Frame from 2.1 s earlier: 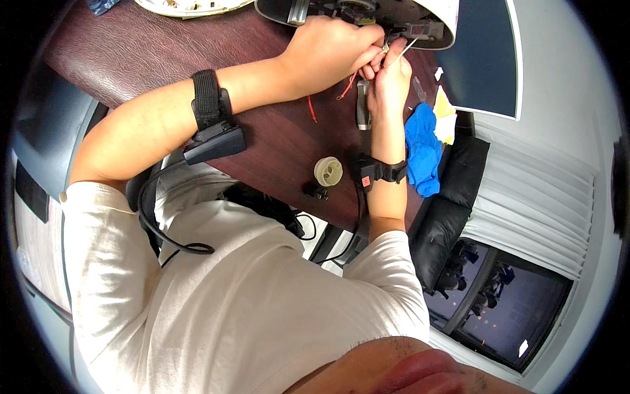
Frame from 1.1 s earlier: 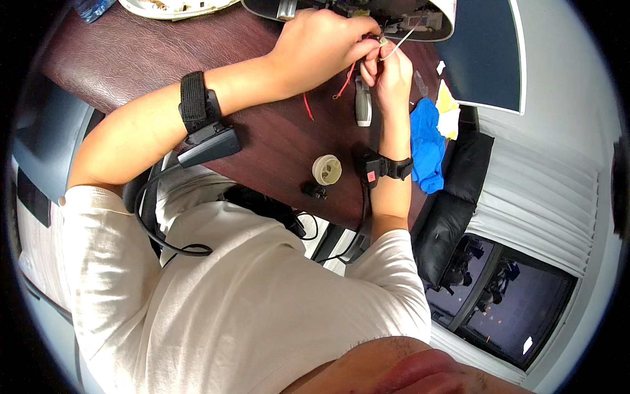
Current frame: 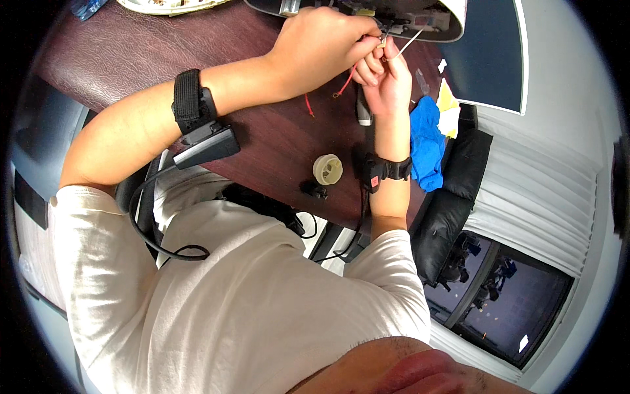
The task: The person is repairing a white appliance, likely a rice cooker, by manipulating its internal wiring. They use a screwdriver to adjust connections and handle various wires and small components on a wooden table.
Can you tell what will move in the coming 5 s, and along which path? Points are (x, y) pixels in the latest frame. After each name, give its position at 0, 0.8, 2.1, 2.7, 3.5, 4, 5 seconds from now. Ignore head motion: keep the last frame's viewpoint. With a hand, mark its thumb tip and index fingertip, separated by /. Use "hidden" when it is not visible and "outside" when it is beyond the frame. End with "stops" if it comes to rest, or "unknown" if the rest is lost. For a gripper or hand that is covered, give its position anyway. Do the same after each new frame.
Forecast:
left hand: (375, 44)/(374, 35) (370, 51)/(376, 41) (369, 51)/(379, 39) (368, 51)/(380, 38) (373, 48)/(376, 34) (376, 45)/(376, 35) (373, 56)/(390, 43)
right hand: (395, 38)/(381, 58) (389, 47)/(373, 51) (393, 45)/(379, 52) (392, 49)/(380, 46) (380, 49)/(385, 43) (378, 46)/(386, 45) (381, 47)/(394, 51)

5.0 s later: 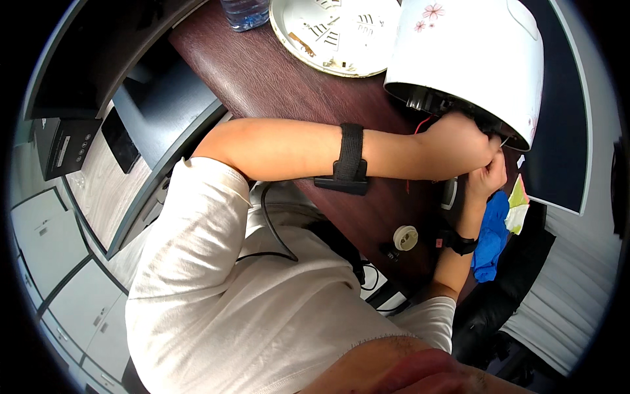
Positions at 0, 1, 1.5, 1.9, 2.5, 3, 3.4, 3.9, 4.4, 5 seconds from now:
left hand: (465, 152)/(479, 143) (468, 160)/(478, 145) (466, 159)/(476, 146) (467, 159)/(475, 148) (468, 162)/(476, 149) (468, 162)/(475, 149) (469, 160)/(483, 146) (471, 152)/(483, 143) (461, 150)/(474, 136) (462, 141)/(460, 132)
right hand: (472, 142)/(481, 148) (482, 148)/(475, 157) (475, 150)/(475, 160) (480, 151)/(477, 159) (474, 153)/(475, 161) (479, 151)/(475, 161) (473, 152)/(474, 157) (480, 148)/(467, 151) (463, 145)/(465, 146) (464, 140)/(462, 136)

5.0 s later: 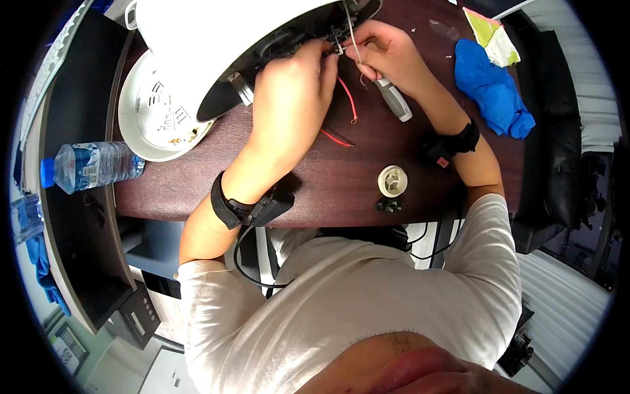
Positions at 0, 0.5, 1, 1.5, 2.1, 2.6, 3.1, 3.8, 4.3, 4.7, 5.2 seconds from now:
left hand: (334, 61)/(325, 55) (334, 57)/(328, 54) (335, 56)/(329, 50) (333, 55)/(328, 41) (341, 57)/(340, 42) (334, 55)/(334, 39) (332, 58)/(331, 36) (331, 58)/(330, 34) (334, 59)/(335, 38) (337, 57)/(335, 43) (337, 56)/(335, 45)
right hand: (347, 50)/(345, 48) (350, 40)/(353, 60) (346, 29)/(357, 61) (346, 29)/(345, 63) (344, 30)/(336, 63) (338, 46)/(330, 41) (335, 44)/(349, 67) (332, 29)/(343, 64) (331, 25)/(348, 67) (331, 23)/(347, 66) (333, 34)/(328, 42)

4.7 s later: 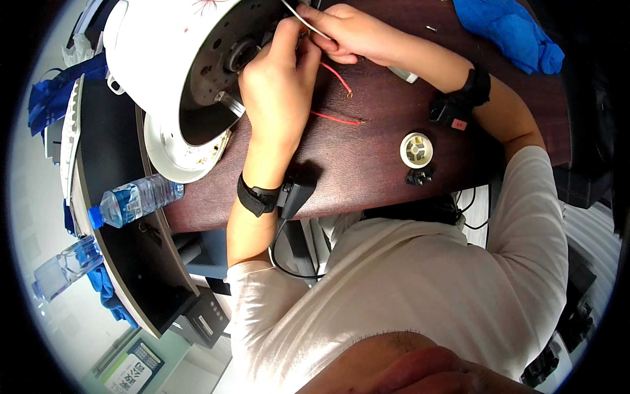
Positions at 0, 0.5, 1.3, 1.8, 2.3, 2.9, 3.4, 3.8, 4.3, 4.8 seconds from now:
metal switch assembly with wires: (304, 31) (306, 27) (300, 34) (303, 33) (303, 32) (303, 29) (320, 24) (322, 19) stops
left hand: (312, 41)/(301, 29) (312, 40)/(303, 31) (307, 44)/(297, 28) (311, 40)/(304, 26) (311, 40)/(301, 27) (303, 42)/(295, 38) (330, 57)/(318, 36) (344, 62)/(315, 36) (369, 79)/(311, 34) (369, 80)/(312, 34)
right hand: (294, 11)/(331, 45) (302, 20)/(306, 28) (304, 28)/(322, 42) (312, 25)/(311, 25) (316, 25)/(310, 21) (312, 30)/(304, 22) (329, 26)/(321, 21) (341, 18)/(329, 14) (339, 16)/(334, 13) (336, 16)/(331, 12)

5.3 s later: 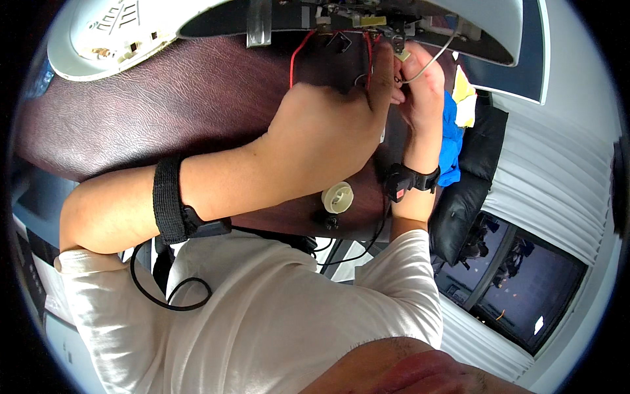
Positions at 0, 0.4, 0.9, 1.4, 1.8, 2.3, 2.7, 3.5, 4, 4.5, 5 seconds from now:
metal switch assembly with wires: (398, 45) (398, 43) (398, 44) (399, 44) (399, 42) (397, 36) (391, 35) (380, 33) (376, 38) (374, 41) (368, 32)
left hand: (358, 124)/(376, 52) (358, 124)/(378, 51) (360, 123)/(378, 52) (363, 123)/(379, 52) (366, 104)/(381, 51) (370, 75)/(379, 58) (384, 63)/(382, 52) (369, 44)/(370, 29) (364, 49)/(384, 33) (366, 48)/(380, 37) (357, 45)/(374, 28)
right hand: (408, 59)/(383, 58) (404, 51)/(383, 54) (406, 42)/(397, 76) (407, 36)/(402, 78) (410, 35)/(394, 76) (415, 39)/(388, 74) (415, 33)/(387, 72) (400, 26)/(373, 67) (393, 22)/(378, 74) (391, 21)/(382, 74) (367, 43)/(373, 32)

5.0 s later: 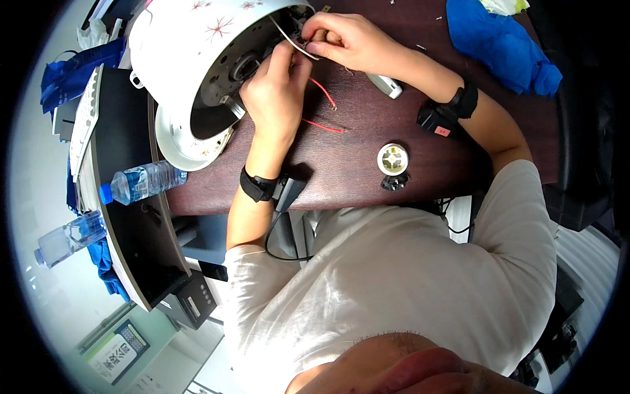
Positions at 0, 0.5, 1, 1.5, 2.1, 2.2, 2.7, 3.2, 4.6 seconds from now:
grey and white screwdriver: (385, 85) (385, 85) (385, 85) (385, 85) (385, 85) (385, 85) (385, 85) (376, 65) (384, 58)
left hand: (303, 57)/(294, 44) (302, 56)/(294, 44) (299, 57)/(292, 45) (300, 56)/(293, 45) (300, 57)/(291, 48) (301, 58)/(290, 49) (301, 59)/(292, 49) (296, 60)/(289, 52) (294, 68)/(288, 55)
right hand: (309, 49)/(307, 39) (304, 48)/(303, 49) (306, 48)/(300, 40) (304, 48)/(300, 41) (296, 49)/(300, 53) (295, 50)/(302, 59) (311, 40)/(327, 51) (358, 69)/(374, 55) (387, 79)/(380, 58)

